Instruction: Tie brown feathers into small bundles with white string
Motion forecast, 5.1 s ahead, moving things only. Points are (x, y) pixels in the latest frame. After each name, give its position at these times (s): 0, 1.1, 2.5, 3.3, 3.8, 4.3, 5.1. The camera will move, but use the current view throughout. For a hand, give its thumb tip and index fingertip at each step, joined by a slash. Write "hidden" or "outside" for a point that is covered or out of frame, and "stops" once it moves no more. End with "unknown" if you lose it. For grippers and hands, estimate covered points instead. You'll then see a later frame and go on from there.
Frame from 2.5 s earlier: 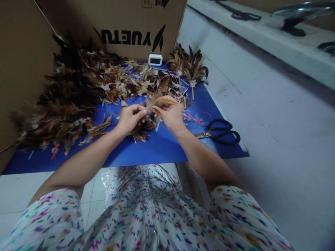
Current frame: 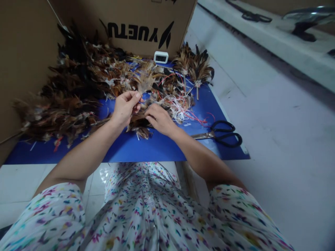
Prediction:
bunch of golden-brown feathers: (146, 79) (157, 95) (162, 99) (163, 98) (160, 92) (163, 97) (163, 100)
left hand: (145, 91)/(139, 99) (154, 102)/(147, 106) (151, 105)/(149, 111) (151, 106)/(150, 111) (152, 103)/(148, 108) (155, 106)/(151, 111) (159, 113)/(154, 116)
right hand: (146, 116)/(144, 118) (152, 107)/(156, 109) (154, 103)/(158, 105) (153, 103)/(157, 105) (153, 104)/(157, 105) (150, 106)/(152, 107) (154, 110)/(155, 113)

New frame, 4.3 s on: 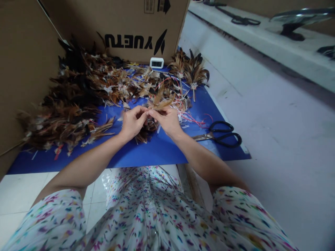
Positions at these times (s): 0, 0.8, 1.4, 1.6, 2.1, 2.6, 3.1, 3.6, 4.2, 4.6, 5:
bunch of golden-brown feathers: (159, 102) (159, 105) (157, 102) (145, 85) (140, 83) (138, 82) (154, 96) (155, 97) (156, 98) (156, 100) (158, 102)
brown feather with grey down: hidden hidden hidden hidden hidden (154, 102) (163, 106) (165, 108) (165, 109) hidden hidden
left hand: (152, 111)/(149, 115) (155, 117)/(151, 120) (151, 113)/(147, 114) (143, 102)/(139, 105) (138, 98)/(136, 101) (138, 97)/(135, 101) (151, 109)/(146, 112) (152, 110)/(147, 114) stops
right hand: (147, 111)/(149, 112) (151, 115)/(152, 117) (150, 114)/(150, 111) (149, 116)/(149, 116) (146, 127)/(151, 129) (151, 112)/(154, 115) (152, 106)/(155, 107) (151, 108)/(154, 108) (151, 109)/(152, 110) (148, 111)/(151, 112) (149, 112)/(150, 114)

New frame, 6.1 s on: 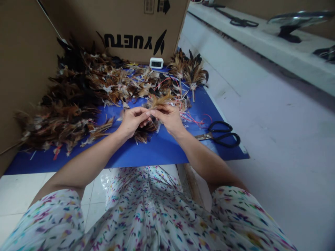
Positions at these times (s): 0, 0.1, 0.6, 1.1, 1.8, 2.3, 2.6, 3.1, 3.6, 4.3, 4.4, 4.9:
bunch of golden-brown feathers: (159, 102) (158, 102) (157, 103) (160, 101) (162, 100) (161, 99) (161, 99) (161, 99) (147, 83) (138, 80) stops
left hand: (154, 112)/(150, 115) (154, 113)/(150, 116) (154, 115)/(150, 119) (154, 113)/(150, 116) (155, 114)/(152, 117) (155, 113)/(150, 118) (155, 114)/(151, 119) (155, 116)/(151, 118) (145, 102)/(140, 106) (138, 96)/(135, 101) stops
right hand: (150, 112)/(152, 112) (149, 112)/(152, 113) (150, 114)/(152, 114) (149, 113)/(151, 112) (151, 110)/(153, 113) (151, 111)/(151, 115) (151, 112)/(152, 115) (150, 115)/(153, 114) (149, 114)/(150, 112) (141, 128)/(141, 129) (143, 125)/(143, 128) (146, 138)/(148, 139)

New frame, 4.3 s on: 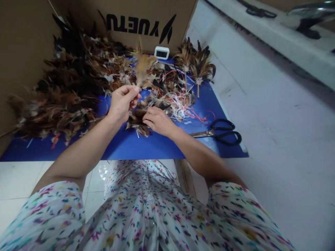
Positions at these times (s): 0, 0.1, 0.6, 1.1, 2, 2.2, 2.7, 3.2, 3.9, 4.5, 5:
bunch of golden-brown feathers: (143, 68) (142, 68) (143, 68) (146, 70) (155, 82) (154, 83) (154, 83) (155, 86) (157, 86) (160, 89) (161, 89)
dark reddish-brown feather: hidden hidden hidden (159, 111) (164, 100) (164, 101) (164, 101) (163, 99) (167, 99) (166, 101) hidden
left hand: (142, 86)/(138, 92) (141, 86)/(138, 92) (141, 86)/(138, 93) (145, 88)/(140, 94) (152, 99)/(147, 102) (152, 99)/(147, 101) (150, 97)/(146, 101) (152, 97)/(148, 101) (154, 99)/(149, 103) (158, 101)/(150, 105) (157, 102)/(151, 106)
right hand: (143, 121)/(142, 122) (145, 118)/(144, 121) (147, 131)/(150, 132) (153, 114)/(155, 117) (166, 93)/(170, 99) (167, 94)/(170, 99) (168, 91)/(170, 98) (154, 102)/(157, 104) (160, 96)/(161, 98) (152, 102)/(156, 106) (156, 99)/(158, 103)

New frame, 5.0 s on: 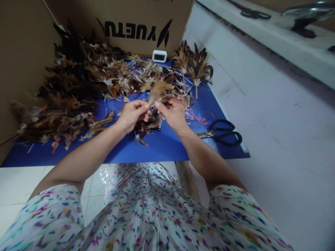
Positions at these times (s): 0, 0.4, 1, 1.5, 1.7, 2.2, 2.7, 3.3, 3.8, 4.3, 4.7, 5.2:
bunch of golden-brown feathers: (159, 92) (159, 93) (160, 92) (159, 92) (159, 92) (161, 95) (163, 94) (163, 94) (152, 81) (146, 76) (142, 76) (150, 90)
left hand: (155, 105)/(149, 109) (155, 106)/(150, 111) (156, 107)/(150, 112) (156, 107)/(149, 112) (157, 107)/(150, 112) (154, 105)/(149, 110) (156, 108)/(151, 112) (157, 109)/(153, 113) (151, 99)/(145, 104) (144, 95)/(141, 100) (142, 93)/(138, 98) (147, 99)/(143, 103)
right hand: (154, 102)/(156, 106) (155, 101)/(157, 105) (154, 102)/(156, 104) (153, 103)/(155, 104) (153, 103)/(155, 104) (149, 106)/(151, 109) (151, 106)/(154, 109) (152, 108)/(155, 111) (147, 116)/(150, 116) (154, 125)/(153, 127) (156, 116)/(157, 112) (160, 105)/(163, 105)

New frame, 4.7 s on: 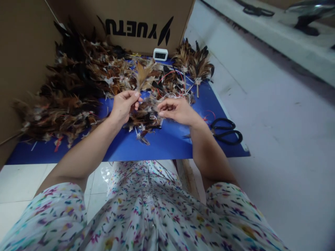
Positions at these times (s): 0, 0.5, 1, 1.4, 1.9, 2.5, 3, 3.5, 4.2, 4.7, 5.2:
bunch of golden-brown feathers: (143, 75) (151, 88) (152, 88) (156, 91) (160, 92) (162, 92) (161, 92) (153, 87) (137, 73) stops
dark reddish-brown feather: (157, 107) (160, 103) (163, 102) (167, 106) (163, 111) (162, 112) (162, 111) (166, 97) hidden hidden hidden
left hand: (144, 92)/(139, 97) (148, 98)/(144, 102) (147, 100)/(145, 104) (146, 104)/(147, 107) (147, 105)/(148, 108) (146, 106)/(149, 107) (148, 107)/(150, 110) (146, 100)/(144, 103) (137, 87)/(133, 93) stops
right hand: (157, 115)/(158, 111) (161, 104)/(164, 104) (161, 99)/(162, 101) (161, 101)/(157, 99) (159, 103)/(155, 104) (158, 104)/(155, 107) (156, 106)/(154, 107) (179, 85)/(174, 86) (151, 123)/(149, 123) (153, 117)/(152, 120) (167, 110)/(167, 111)

